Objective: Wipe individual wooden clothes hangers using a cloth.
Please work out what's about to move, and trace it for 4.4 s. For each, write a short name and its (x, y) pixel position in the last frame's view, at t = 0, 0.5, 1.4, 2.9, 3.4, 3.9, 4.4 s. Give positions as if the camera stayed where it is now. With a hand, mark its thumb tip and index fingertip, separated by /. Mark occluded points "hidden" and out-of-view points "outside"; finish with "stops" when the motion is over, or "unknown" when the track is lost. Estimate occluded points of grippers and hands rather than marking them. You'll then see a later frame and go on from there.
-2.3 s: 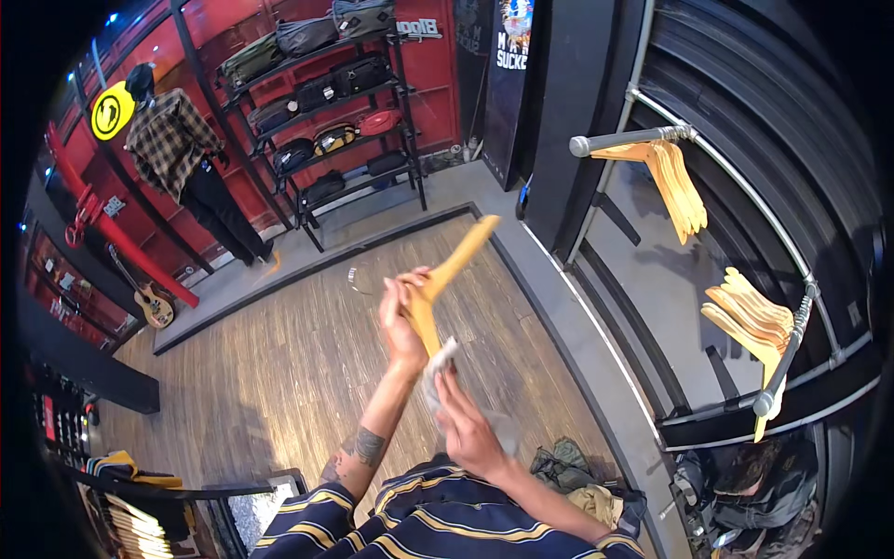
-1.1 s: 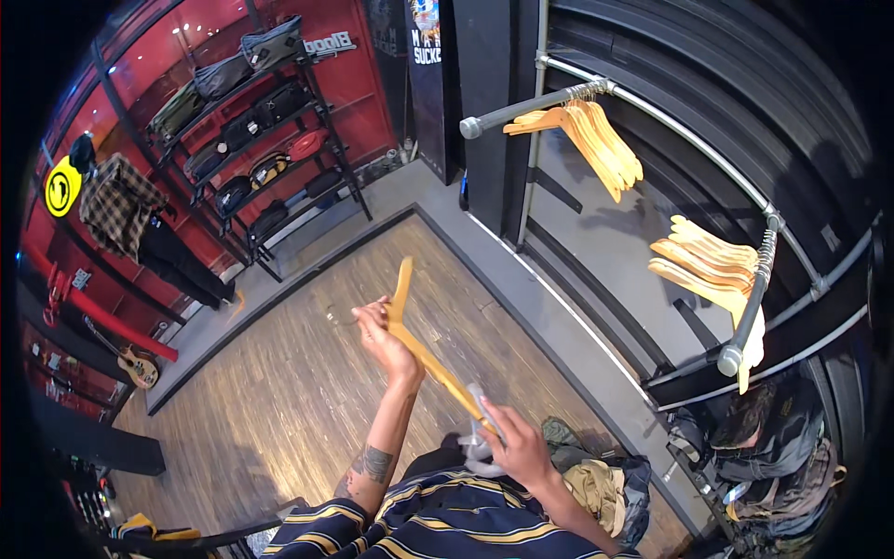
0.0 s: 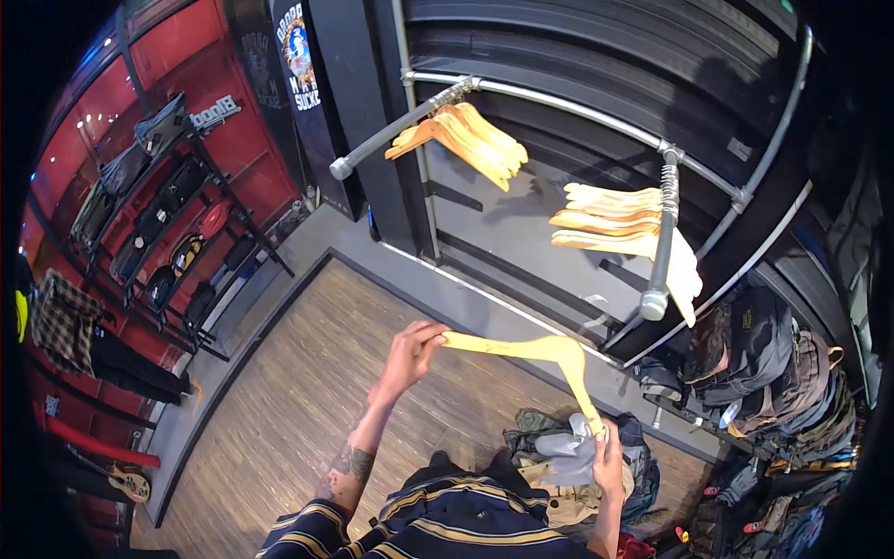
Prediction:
grey cloth: (570, 450) (639, 404) (643, 453) (492, 319) (522, 248) (503, 228) (423, 327)
wooden hanger: (563, 351) (632, 302) (654, 253) stops
wooden hanger: (434, 129) (434, 129) (434, 129) (434, 129) (434, 129) (410, 143) (326, 343)
left hand: (442, 337)/(446, 328) (529, 305)/(532, 291) (453, 354)/(452, 345) (272, 387)/(283, 376) (297, 344)/(306, 337) (314, 327)/(320, 321) (312, 346)/(321, 338)
right hand: (602, 434)/(601, 419) (674, 383)/(675, 377) (683, 420)/(676, 431) (492, 267)/(493, 250) (505, 200)/(527, 196) (484, 182)/(492, 181) (422, 334)/(415, 321)

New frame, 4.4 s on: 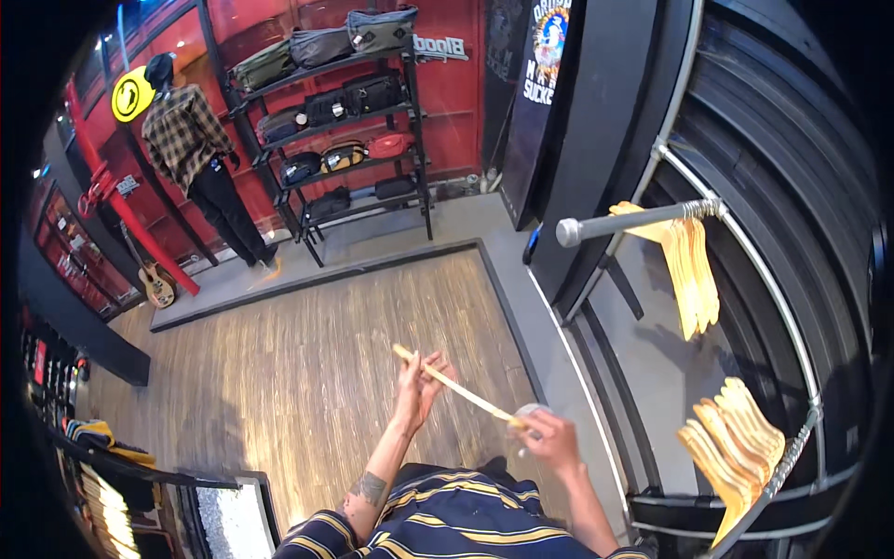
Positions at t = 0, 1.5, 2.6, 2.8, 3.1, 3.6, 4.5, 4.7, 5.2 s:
grey cloth: (528, 423) (426, 471) (406, 443) (362, 441) (374, 494) (388, 423) (459, 420) (399, 443) (405, 485)
wooden hanger: (430, 372) (402, 456) (410, 448) (379, 401) (348, 379) (415, 406) (434, 443) (412, 406) (415, 415)
left hand: (414, 359)/(427, 354) (381, 454)/(410, 478) (399, 467)/(420, 434) (370, 438)/(402, 416) (323, 409)/(368, 397) (373, 440)/(406, 414) (408, 462)/(432, 445) (385, 437)/(418, 420) (389, 435)/(415, 425)
right hand: (522, 428)/(525, 412) (445, 477)/(458, 460) (411, 477)/(418, 444) (378, 476)/(382, 449) (369, 510)/(373, 485) (391, 459)/(392, 420) (445, 442)/(462, 407) (409, 465)/(409, 433) (404, 514)/(403, 486)

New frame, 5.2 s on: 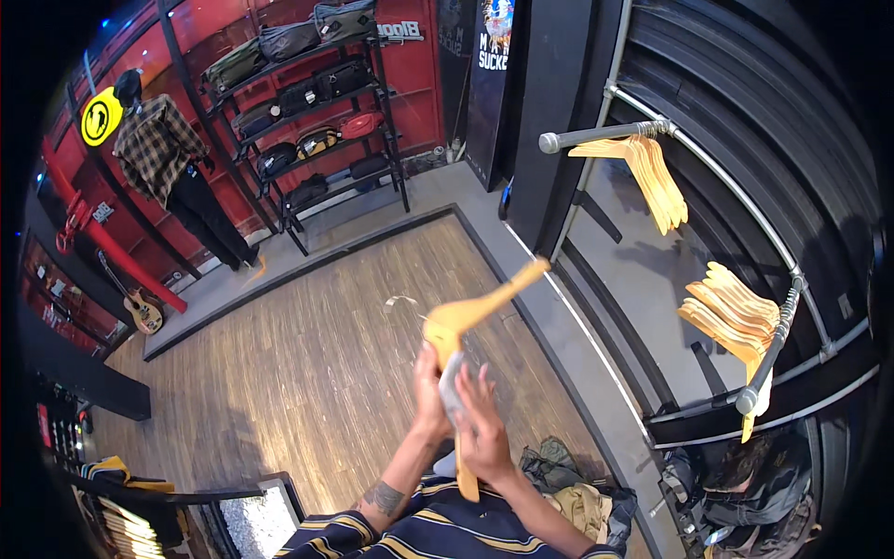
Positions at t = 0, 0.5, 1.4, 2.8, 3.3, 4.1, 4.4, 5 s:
grey cloth: (453, 386) (562, 331) (459, 445) (561, 359) (469, 322) (447, 432) (457, 388) (533, 335)
wooden hanger: (444, 324) (456, 346) (406, 299) (458, 347) (474, 322) (394, 292) (429, 310) (467, 342)
left hand: (425, 347)/(445, 337) (430, 363)/(453, 350) (396, 316)/(405, 301) (434, 351)/(458, 353) (448, 340)/(471, 336) (374, 306)/(395, 291) (412, 324)/(435, 314) (443, 347)/(472, 347)
right hand: (456, 421)/(452, 386) (594, 292)/(599, 262) (492, 450)/(491, 418) (608, 319)/(619, 295) (472, 347)/(472, 318) (454, 441)/(451, 413) (467, 411)/(466, 380) (550, 303)/(552, 282)

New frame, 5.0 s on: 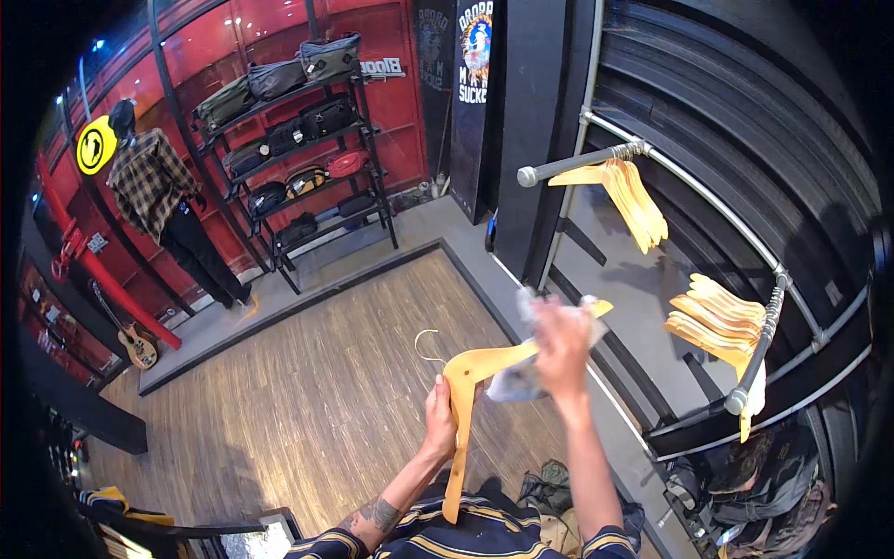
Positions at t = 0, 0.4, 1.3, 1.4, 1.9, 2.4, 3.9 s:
grey cloth: (525, 361) (534, 341) (501, 476) (518, 445) (506, 383) (461, 375) (576, 553)
wooden hanger: (462, 370) (478, 352) (412, 341) (430, 349) (457, 383) (460, 353) (640, 439)
left hand: (439, 377)/(467, 376) (457, 363)/(478, 359) (393, 350)/(414, 339) (411, 356)/(432, 349) (431, 385)/(453, 386) (434, 370)/(454, 367) (517, 371)/(521, 350)
right hand: (540, 329)/(540, 309) (507, 340)/(497, 322) (534, 453)/(525, 451) (558, 418)/(550, 405) (525, 354)/(522, 343) (469, 395)/(461, 380) (615, 529)/(614, 525)

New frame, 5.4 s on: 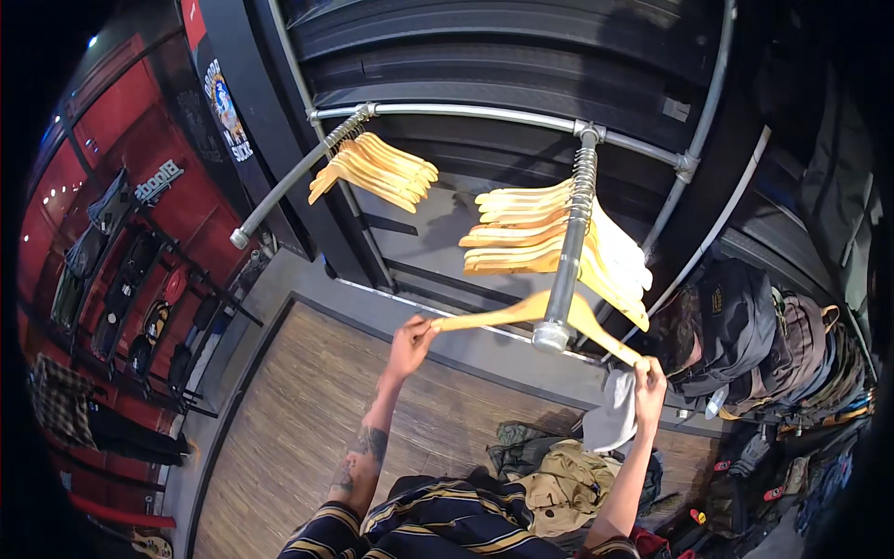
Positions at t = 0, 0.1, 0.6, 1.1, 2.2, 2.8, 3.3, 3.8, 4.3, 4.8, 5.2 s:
grey cloth: (612, 415) (616, 398) (622, 386) (545, 487) (427, 306) (431, 264) (406, 238) (361, 366) (369, 392) (299, 404) (332, 407)
wooden hanger: (556, 305) (559, 279) (570, 261) stops
wooden hanger: (337, 169) (337, 169) (337, 169) (337, 169) (337, 169) (337, 169) (326, 182) (284, 379) (282, 409) (301, 408) (302, 409)
left hand: (437, 329)/(436, 320) (446, 307)/(444, 299) (454, 284)/(446, 275) (390, 414)/(396, 409) (267, 386)/(277, 378) (278, 361)/(284, 355) (281, 357)/(288, 352) (275, 379)/(292, 369) (258, 409)/(279, 396) (287, 416)/(302, 400) (277, 411)/(302, 397)
right hand: (640, 362)/(638, 364) (643, 344)/(642, 346) (641, 332)/(647, 335) (542, 446)/(548, 448) (414, 247)/(430, 238) (426, 207)/(431, 219) (392, 185)/(400, 188) (343, 364)/(332, 349) (384, 326)/(371, 351) (290, 419)/(301, 392) (327, 409)/(334, 398)

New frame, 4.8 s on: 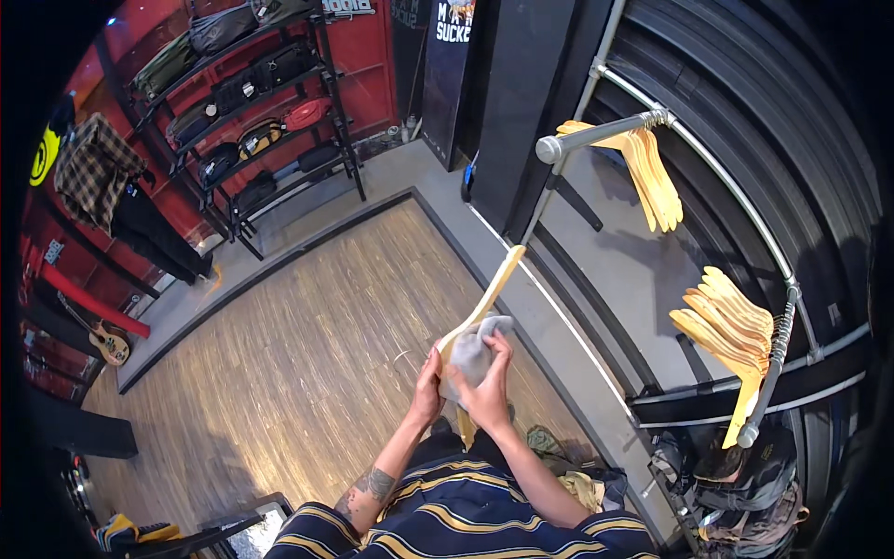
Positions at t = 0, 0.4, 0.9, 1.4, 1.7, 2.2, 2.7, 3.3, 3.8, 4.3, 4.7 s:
grey cloth: (475, 355) (497, 371) (539, 391) (628, 405) (564, 431) (592, 388) (452, 450) (434, 426) (507, 342) (435, 438) (467, 495)
wooden hanger: (447, 348) (459, 354) (505, 386) (494, 414) (507, 431) (470, 425) (423, 381) (438, 398) (405, 405) (410, 391) (395, 390)
left hand: (431, 351)/(452, 340) (431, 345)/(470, 343) (492, 368)/(521, 371) (485, 398)/(514, 413) (499, 411)/(526, 415) (452, 419)/(501, 405) (393, 372)/(426, 373) (397, 390)/(438, 369) (369, 396)/(420, 374) (375, 386)/(421, 373) (361, 379)/(398, 378)
right hand: (454, 367)/(482, 343) (497, 373)/(499, 360) (494, 440)/(523, 391) (615, 414)/(628, 386) (533, 446)/(536, 421) (572, 388)/(604, 357) (448, 476)/(443, 441) (436, 438)/(433, 395) (510, 332)/(515, 303) (425, 460)/(412, 440) (459, 522)/(446, 510)

